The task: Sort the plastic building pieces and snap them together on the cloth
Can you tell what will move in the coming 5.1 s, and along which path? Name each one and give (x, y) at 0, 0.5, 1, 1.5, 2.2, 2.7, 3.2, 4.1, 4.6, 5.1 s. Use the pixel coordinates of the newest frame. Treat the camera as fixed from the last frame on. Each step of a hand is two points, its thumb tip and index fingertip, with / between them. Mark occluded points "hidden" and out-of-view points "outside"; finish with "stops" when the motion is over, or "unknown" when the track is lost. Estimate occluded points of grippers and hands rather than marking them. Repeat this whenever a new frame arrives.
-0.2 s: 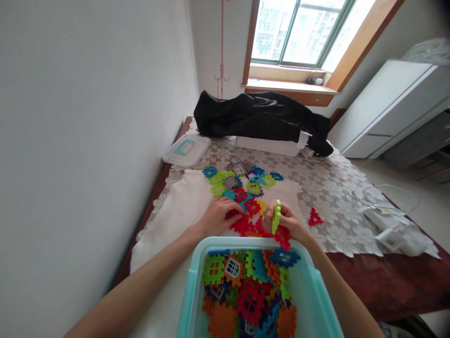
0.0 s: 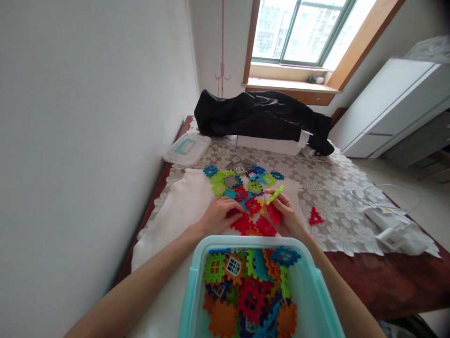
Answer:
lime green square window piece: (275, 195) (271, 192) (266, 199) (254, 207) (255, 207) (256, 207) (263, 220) (281, 255) (291, 302) (291, 302)
red plastic building piece: (274, 214) (265, 226) (265, 225) hidden hidden hidden (261, 226) stops
right hand: (273, 199)/(268, 195) (267, 196)/(265, 188) (258, 200)/(254, 195) (246, 209)/(243, 210) (248, 210)/(246, 214) (249, 212)/(250, 220) unknown

